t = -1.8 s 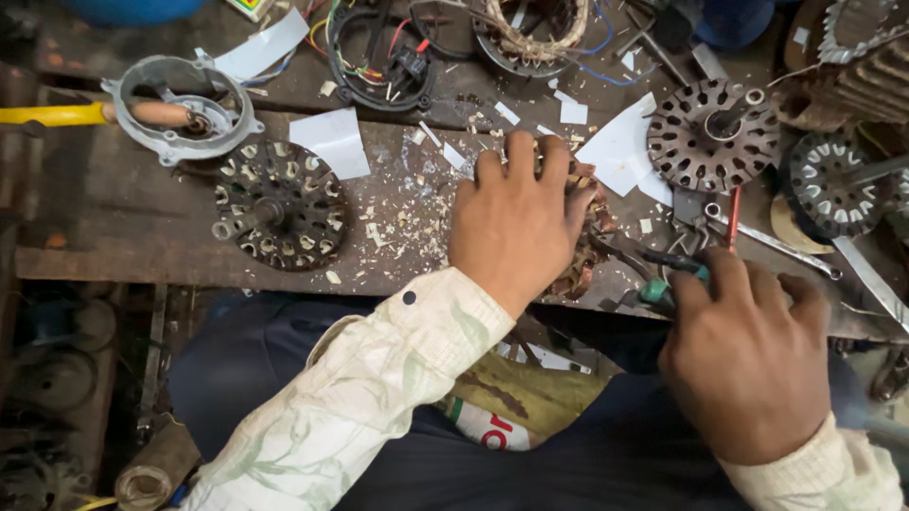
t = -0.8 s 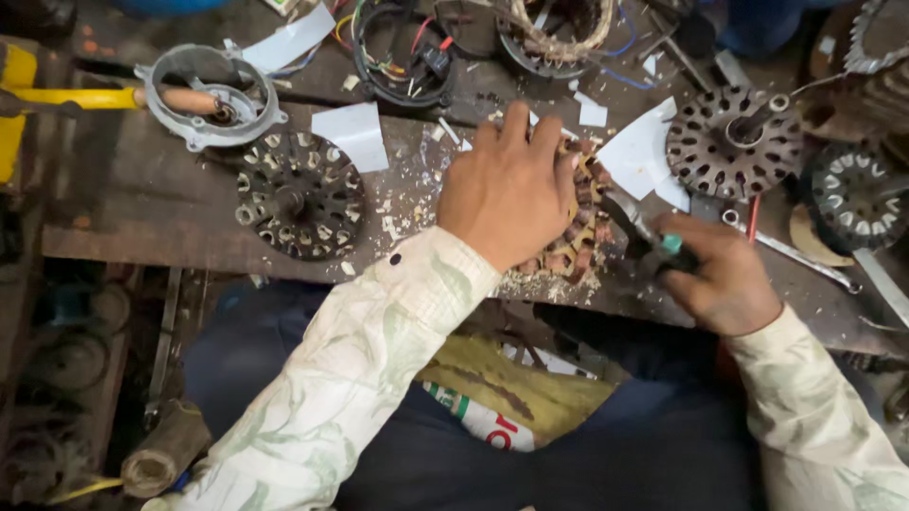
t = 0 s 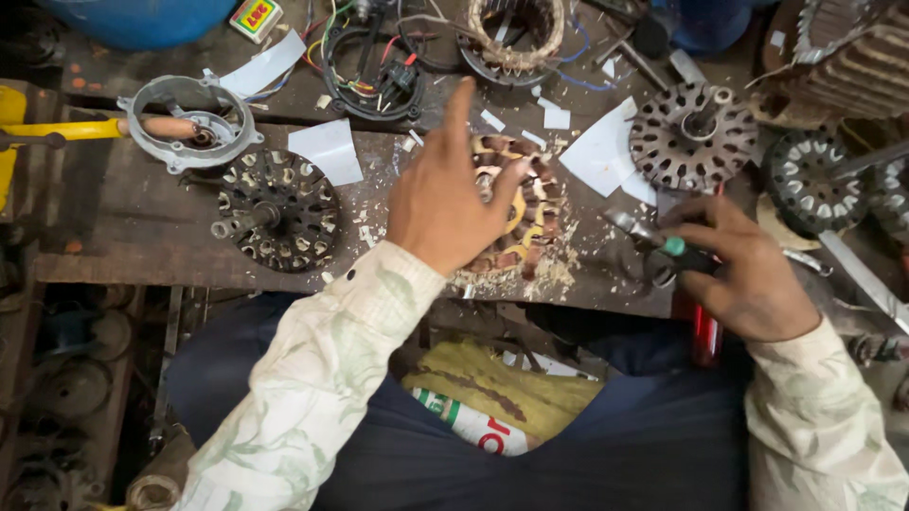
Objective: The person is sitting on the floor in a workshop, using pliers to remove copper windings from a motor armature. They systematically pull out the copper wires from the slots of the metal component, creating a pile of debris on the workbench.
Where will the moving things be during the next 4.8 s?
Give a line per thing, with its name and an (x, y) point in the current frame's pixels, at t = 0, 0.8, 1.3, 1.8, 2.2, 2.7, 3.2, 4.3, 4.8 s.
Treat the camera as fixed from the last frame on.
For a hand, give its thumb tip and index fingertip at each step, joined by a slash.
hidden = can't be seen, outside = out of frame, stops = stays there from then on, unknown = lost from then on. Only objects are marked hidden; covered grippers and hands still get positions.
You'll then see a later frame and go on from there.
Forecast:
round motor armature with cut copper windings: (504, 203) (517, 197) (516, 210) (529, 214) (530, 216) (529, 217) (535, 225) (548, 225) (533, 220)
pliers with green and black handles: (663, 243) (589, 202) (565, 219) (628, 245) (605, 274) (623, 258) (620, 264) (636, 256) (675, 214)
left hand: (519, 166)/(457, 79) (545, 227)/(473, 121) (537, 252)/(554, 140) (550, 244)/(543, 156) (551, 251)/(544, 170) (547, 255)/(551, 166) (553, 265)/(569, 171) (577, 252)/(562, 185) (542, 242)/(534, 137)
right hand: (689, 279)/(664, 239) (558, 256)/(556, 224) (539, 271)/(541, 227) (639, 289)/(643, 238) (631, 323)/(608, 270) (656, 310)/(630, 256) (656, 296)/(622, 256) (687, 302)/(632, 260) (703, 245)/(690, 207)

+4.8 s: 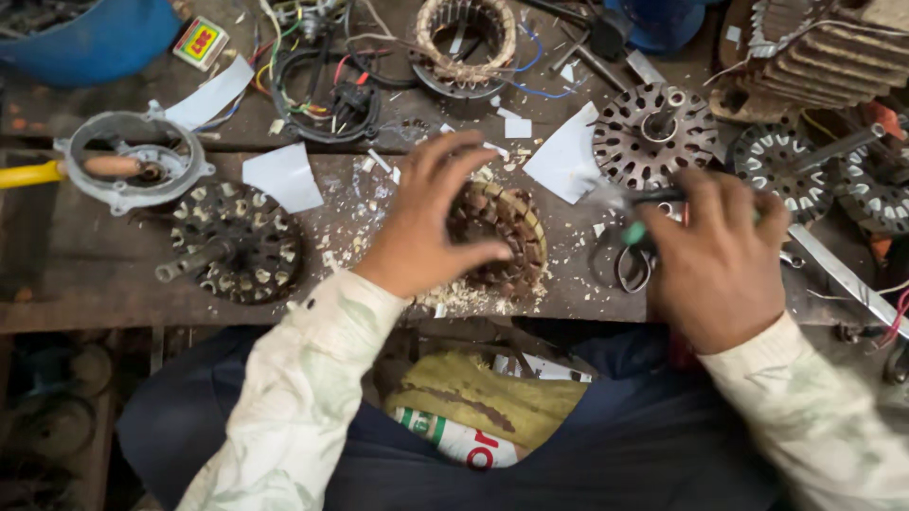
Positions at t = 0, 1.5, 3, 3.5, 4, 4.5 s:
round motor armature with cut copper windings: (496, 238) (467, 222) (459, 227) (455, 232) (471, 229) (470, 223)
pliers with green and black handles: (633, 224) (588, 232) (573, 248) (569, 257) (506, 372) (503, 353)
left hand: (506, 260)/(489, 158) (474, 287)/(509, 259) (483, 303)/(467, 246) (419, 261)/(389, 216) (487, 221)/(497, 188) (478, 226)/(488, 184)
right hand: (664, 253)/(647, 217) (599, 272)/(606, 250) (591, 289)/(584, 247) (591, 299)/(579, 251) (542, 418)/(493, 380) (527, 378)/(495, 359)

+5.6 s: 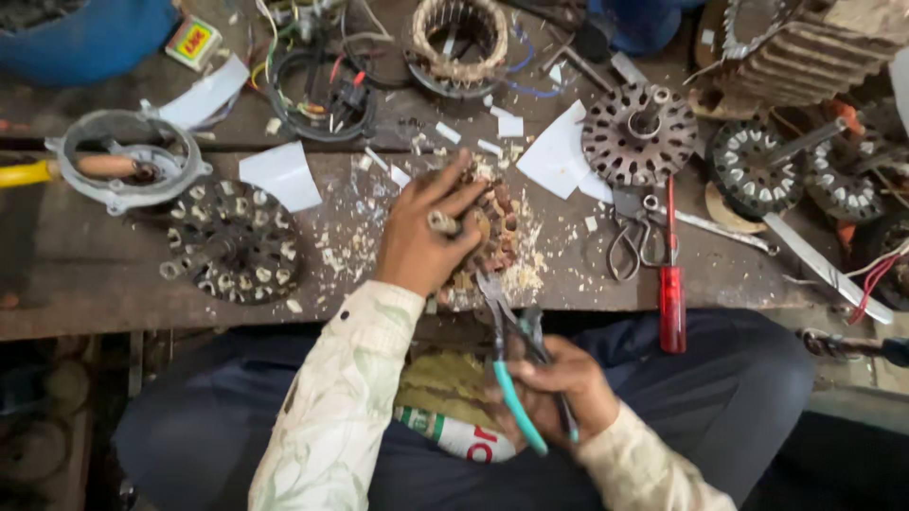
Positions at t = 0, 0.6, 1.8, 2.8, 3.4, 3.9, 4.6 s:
round motor armature with cut copper windings: (467, 230) (466, 222) (460, 229) (473, 238) (499, 238) (479, 202) (421, 174)
pliers with green and black handles: (517, 345) (575, 272) (536, 315) (615, 285) (556, 344) (553, 282) (586, 243)
left hand: (476, 227)/(490, 187) (466, 206)/(462, 159) (459, 220)/(463, 173) (410, 261)/(420, 125) (502, 193)/(490, 175) (504, 158)/(455, 130) (360, 172)/(438, 133)
right hand: (514, 383)/(505, 372) (602, 301)/(597, 274) (552, 359)/(543, 319) (594, 338)/(597, 295) (536, 382)/(525, 376) (555, 321)/(555, 282) (597, 268)/(598, 257)

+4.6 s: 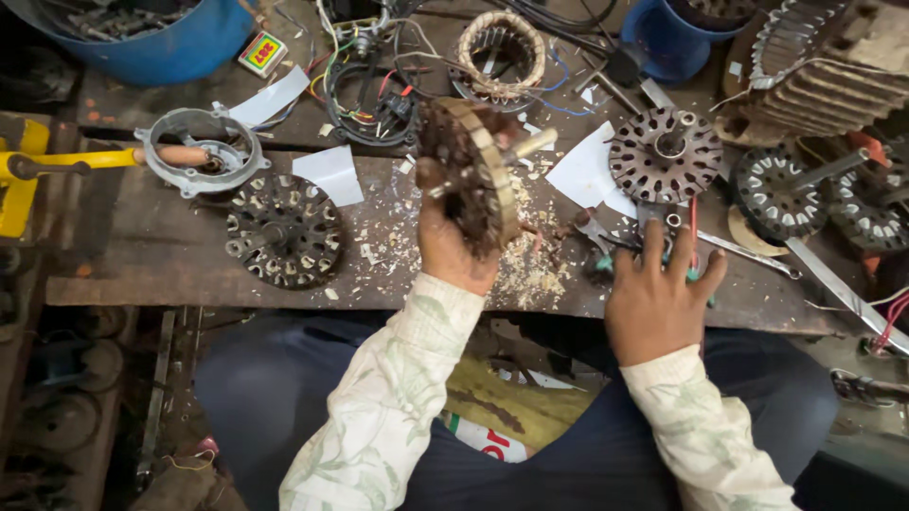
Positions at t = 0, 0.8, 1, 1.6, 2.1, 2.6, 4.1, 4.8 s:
round motor armature with cut copper windings: (470, 173) (430, 200) (448, 183) (416, 293) (464, 258) (404, 304) (413, 298) (422, 290)
pliers with green and black handles: (618, 250) (586, 277) (581, 265) (533, 325) (536, 307) (531, 367) (529, 350) (627, 252)
left hand: (416, 168)/(487, 136) (333, 188)/(360, 161) (331, 179)/(385, 161) (293, 188)/(372, 242) (357, 146)/(438, 193) (309, 171)/(370, 244) (299, 173)/(377, 241) (327, 173)/(390, 232)
right hand: (628, 273)/(629, 264) (579, 303)/(576, 266) (572, 297)/(570, 263) (544, 363)/(521, 308) (545, 333)/(527, 295) (566, 403)/(543, 409) (542, 394)/(524, 373) (646, 280)/(643, 249)

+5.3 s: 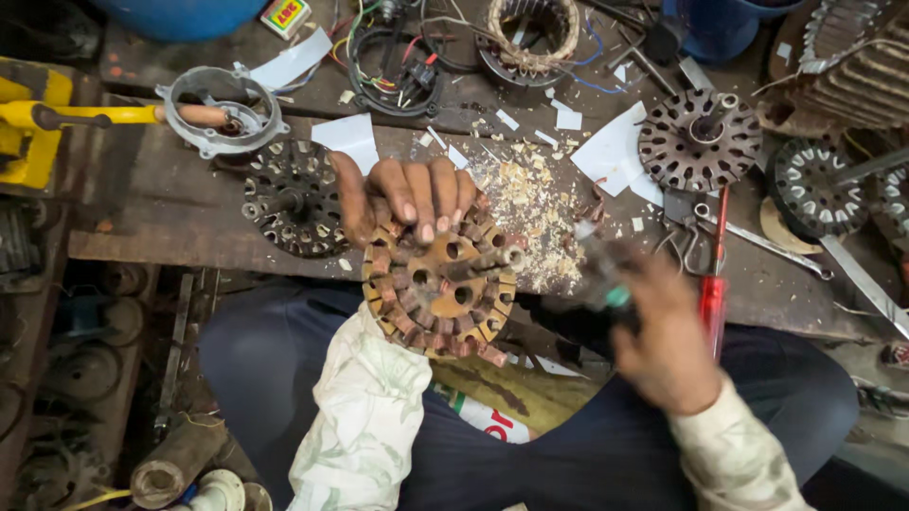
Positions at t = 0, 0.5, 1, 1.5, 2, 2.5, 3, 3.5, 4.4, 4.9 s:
round motor armature with cut copper windings: (439, 280) (466, 296) (457, 284) (513, 188) (535, 227) (532, 220) (526, 216) (545, 222) (492, 207) (511, 222)
pliers with green and black handles: (612, 284) (551, 308) (564, 330) (581, 293) (621, 294) (618, 288) (608, 273) (630, 275) (657, 227) (625, 225)
left hand: (335, 152)/(404, 219) (374, 171)/(449, 242) (387, 151)/(443, 227) (417, 133)/(497, 124) (452, 217)/(506, 173) (464, 192)/(505, 169) (468, 200)/(512, 164) (523, 202)/(524, 164) (484, 178)/(474, 165) (509, 187)/(495, 164)
right hand: (626, 327)/(609, 261) (568, 349)/(545, 288) (578, 380)/(556, 361) (575, 334)/(564, 312) (620, 336)/(601, 318) (626, 333)/(608, 308) (592, 308)/(589, 268) (607, 316)/(603, 290) (675, 252)/(671, 233) (647, 259)/(634, 224)

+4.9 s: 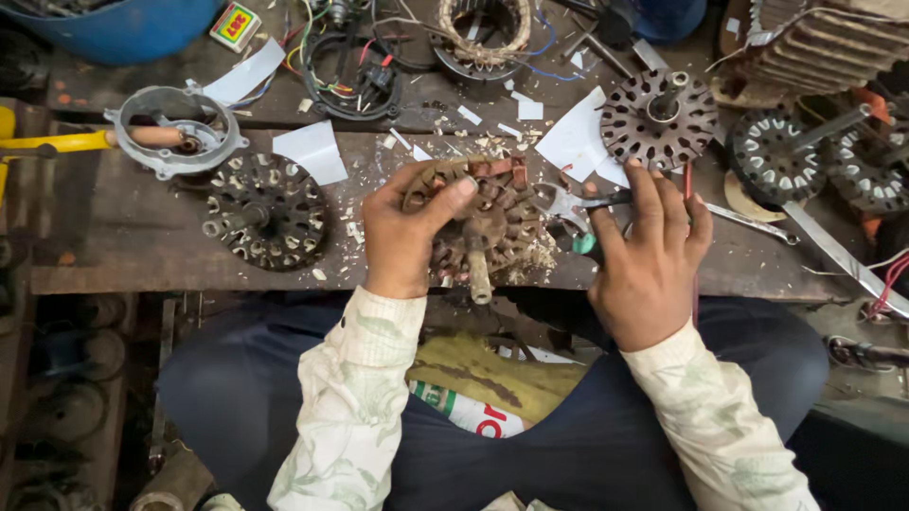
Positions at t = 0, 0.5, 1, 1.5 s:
round motor armature with cut copper windings: (474, 224) (479, 238) (491, 194) (482, 190)
pliers with green and black handles: (588, 217) (575, 245) (575, 250) (578, 253)
left hand: (467, 190)/(453, 168) (467, 191)/(460, 172) (468, 208)/(464, 147) (462, 191)/(446, 159)
right hand: (614, 249)/(597, 216) (588, 277)/(577, 241) (564, 286)/(570, 258) (565, 299)/(553, 264)

